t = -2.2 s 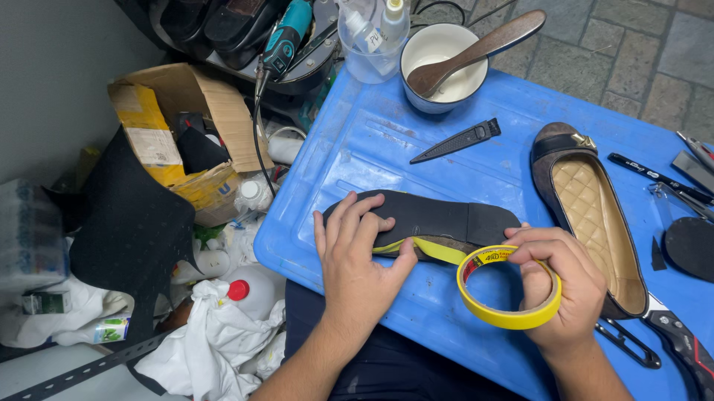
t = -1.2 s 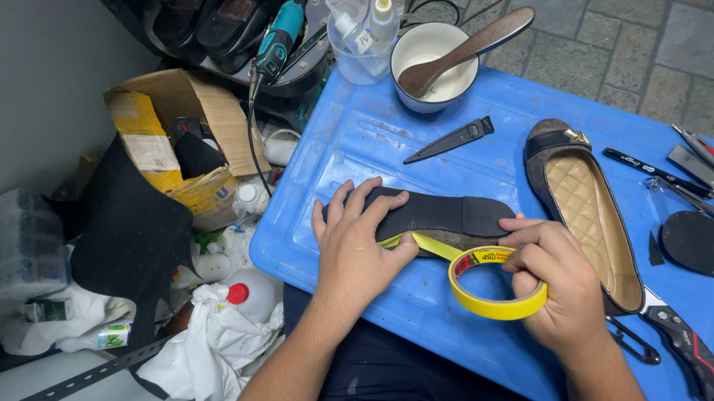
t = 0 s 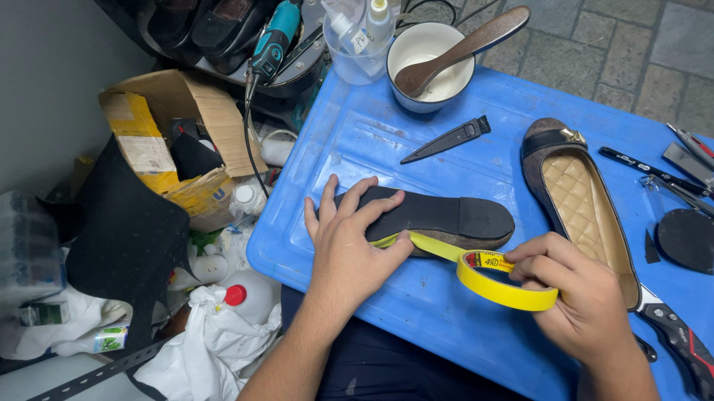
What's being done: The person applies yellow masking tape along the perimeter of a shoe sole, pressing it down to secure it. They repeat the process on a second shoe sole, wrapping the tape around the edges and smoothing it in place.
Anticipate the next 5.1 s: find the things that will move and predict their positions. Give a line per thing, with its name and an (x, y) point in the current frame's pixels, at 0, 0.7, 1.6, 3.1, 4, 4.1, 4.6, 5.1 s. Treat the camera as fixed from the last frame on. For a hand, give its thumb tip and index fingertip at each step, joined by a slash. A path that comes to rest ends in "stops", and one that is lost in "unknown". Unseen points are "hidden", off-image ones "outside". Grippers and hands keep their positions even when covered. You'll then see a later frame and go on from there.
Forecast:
yellow masking tape roll: (508, 280) (506, 275) (495, 268) (494, 287) (489, 289) (488, 289) (490, 292) (500, 289)
left hand: (408, 241)/(401, 202) (412, 239)/(400, 202) (418, 240)/(401, 204) (426, 242)/(411, 215) (419, 245)/(415, 213) (430, 247)/(412, 214) (433, 246)/(410, 221) (435, 247)/(411, 222)
right hand: (522, 278)/(520, 272) (523, 271)/(520, 271) (522, 282)/(523, 266) (499, 339)/(524, 295) (493, 341)/(519, 301) (491, 343)/(518, 303) (494, 347)/(522, 308) (511, 344)/(528, 307)

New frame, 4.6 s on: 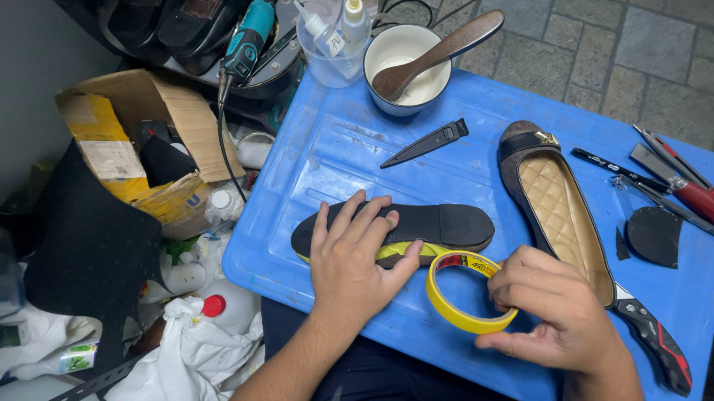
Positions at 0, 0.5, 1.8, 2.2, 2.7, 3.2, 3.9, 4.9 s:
yellow masking tape roll: (472, 292) (482, 289) (513, 279) (513, 277) (513, 274) (531, 274) (536, 268) (549, 288)
brown flat shoe with black sole and taped edge: (393, 234) (393, 234) (393, 234) (391, 233) (393, 229) (394, 229) (399, 228) (396, 251)
left hand: (415, 247)/(392, 223) (418, 248)/(393, 224) (430, 252)/(392, 223) (434, 253)/(391, 223) (449, 251)/(407, 198) (448, 253)/(410, 201) (462, 248)/(455, 205) (464, 268)/(452, 225)
right hand: (476, 347)/(503, 307) (493, 343)/(509, 305) (524, 318)/(544, 299) (521, 314)/(543, 296) (519, 314)/(543, 293) (531, 313)/(565, 293) (531, 303)/(565, 285) (543, 321)/(581, 298)

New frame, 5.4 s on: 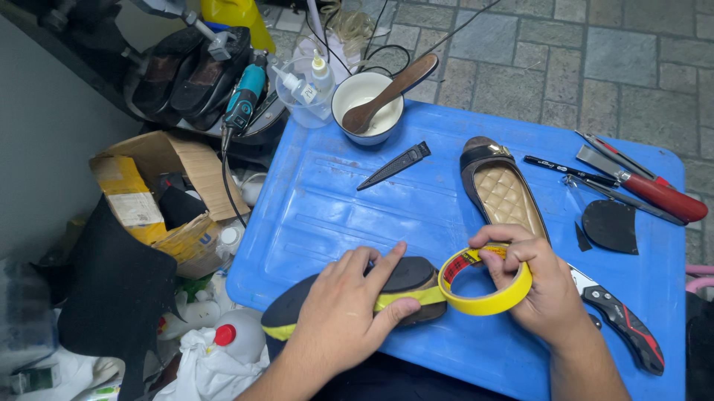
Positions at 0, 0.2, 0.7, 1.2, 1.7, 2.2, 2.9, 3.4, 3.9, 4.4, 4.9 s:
yellow masking tape roll: (484, 280) (482, 300) (466, 307) (466, 309) (453, 302) (442, 298) (432, 307) (442, 318) (431, 306) (441, 311) (423, 305)
brown flat shoe with black sole and taped edge: (354, 299) (351, 350) (393, 378) (394, 377) (395, 378) (401, 376) (404, 387) (405, 390) stops
left hand: (416, 305)/(398, 244) (414, 344)/(397, 282) (429, 356)/(407, 304) (439, 345)/(412, 297) (429, 347)/(412, 304) (423, 350)/(415, 311) (417, 370)/(415, 328) (419, 366)/(414, 334) (414, 365)/(398, 330) (423, 371)/(401, 333) (417, 374)/(399, 339)
right hand: (483, 256)/(506, 254) (485, 268)/(482, 246) (454, 270)/(449, 250) (452, 270)/(441, 255) (441, 268)/(430, 255) (430, 267)/(420, 254) (417, 277)/(408, 262) (431, 276)/(426, 265) (419, 277)/(413, 262) (430, 272)/(426, 262) (410, 277)/(403, 265)

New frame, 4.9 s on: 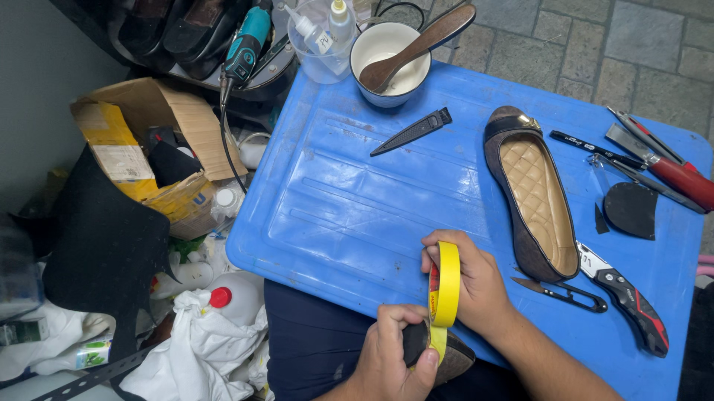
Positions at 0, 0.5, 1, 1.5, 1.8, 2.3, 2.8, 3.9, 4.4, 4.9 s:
yellow masking tape roll: (444, 284) (439, 281) (415, 268) (513, 274) (502, 301) (481, 291) (474, 291) (458, 289) (457, 282) (452, 272)
brown flat shoe with black sole and taped edge: (423, 368) (417, 366) (354, 363) (379, 250) (392, 241) (369, 221) (367, 223) (368, 230) stops
left hand: (433, 353)/(413, 316) (425, 338)/(404, 305) (368, 296)/(388, 295) (455, 329)/(463, 279) (450, 327)/(446, 290) (434, 296)/(420, 270) (432, 298)/(418, 273) (419, 313)/(399, 288) (422, 310)/(403, 277) (422, 305)/(409, 281)
right hand: (431, 255)/(424, 242) (437, 256)/(424, 240) (426, 259)/(415, 243) (526, 231)/(486, 218) (467, 274)/(449, 258) (464, 255)/(454, 244) (456, 252)/(449, 243) (441, 248)/(437, 235) (444, 241)/(439, 230) (439, 235)/(436, 223)

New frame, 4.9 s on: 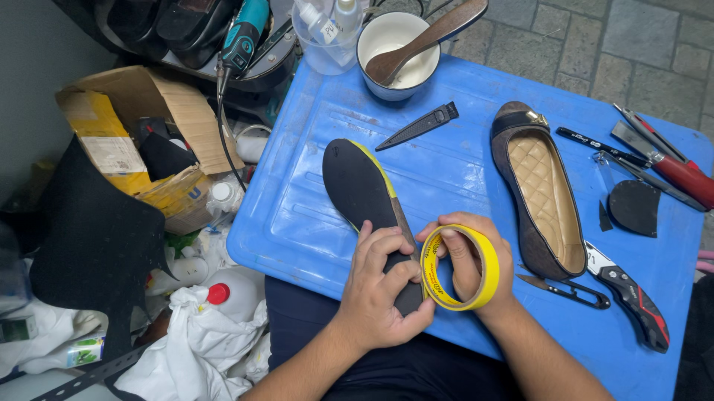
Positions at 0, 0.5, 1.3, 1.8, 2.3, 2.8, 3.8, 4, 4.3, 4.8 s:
yellow masking tape roll: (460, 267) (436, 284) (397, 295) (392, 290) (403, 298) (407, 304) (418, 305) (419, 305) (431, 303) (437, 299)
brown flat shoe with black sole and taped edge: (376, 224) (368, 225) (391, 227) (406, 247) (410, 251) (410, 252) (415, 252) (414, 254) (415, 251) (420, 250)
left hand: (429, 301)/(417, 277) (404, 299)/(360, 242) (329, 282)/(351, 254) (331, 263)/(361, 237) (335, 264)/(350, 221) (342, 271)/(356, 244) (352, 271)/(357, 248) (356, 274)/(357, 247) (355, 264)/(355, 241) (364, 264)/(354, 240)
right hand: (448, 231)/(445, 219) (428, 253)/(424, 234) (410, 284)/(412, 266) (420, 303)/(410, 275) (429, 315)/(418, 288) (432, 327)/(422, 298) (435, 347)/(426, 310) (436, 344)/(427, 306) (446, 339)/(441, 297) (466, 332)/(442, 290)

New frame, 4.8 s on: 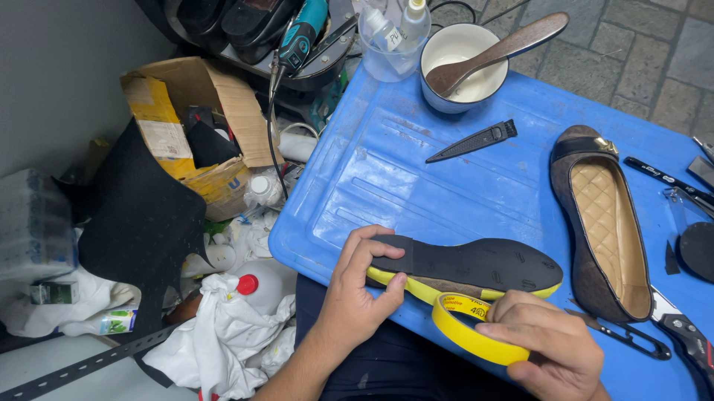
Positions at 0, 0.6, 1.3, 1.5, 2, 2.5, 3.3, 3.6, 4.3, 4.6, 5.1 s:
yellow masking tape roll: (481, 329) (495, 334) (505, 345) (501, 341) (490, 356) (497, 347) (488, 353) (489, 340) (482, 346) (508, 353) (507, 347)
left hand: (402, 281)/(394, 254) (406, 274)/(422, 247) (410, 279)/(417, 250) (415, 283)/(417, 251) (416, 276)/(415, 247) (417, 277)/(416, 248) (436, 296)/(415, 251) (436, 286)/(416, 252) (441, 291)/(444, 262) (444, 293)/(444, 262) (452, 296)/(442, 262)
right hand: (513, 370)/(486, 319) outside/(500, 325) (499, 390)/(513, 350) (487, 373)/(506, 336) (476, 400)/(490, 366) (475, 385)/(493, 355) (457, 384)/(471, 356) (458, 369)/(478, 340) (448, 400)/(473, 359) (467, 386)/(498, 357) (464, 372)/(496, 352)

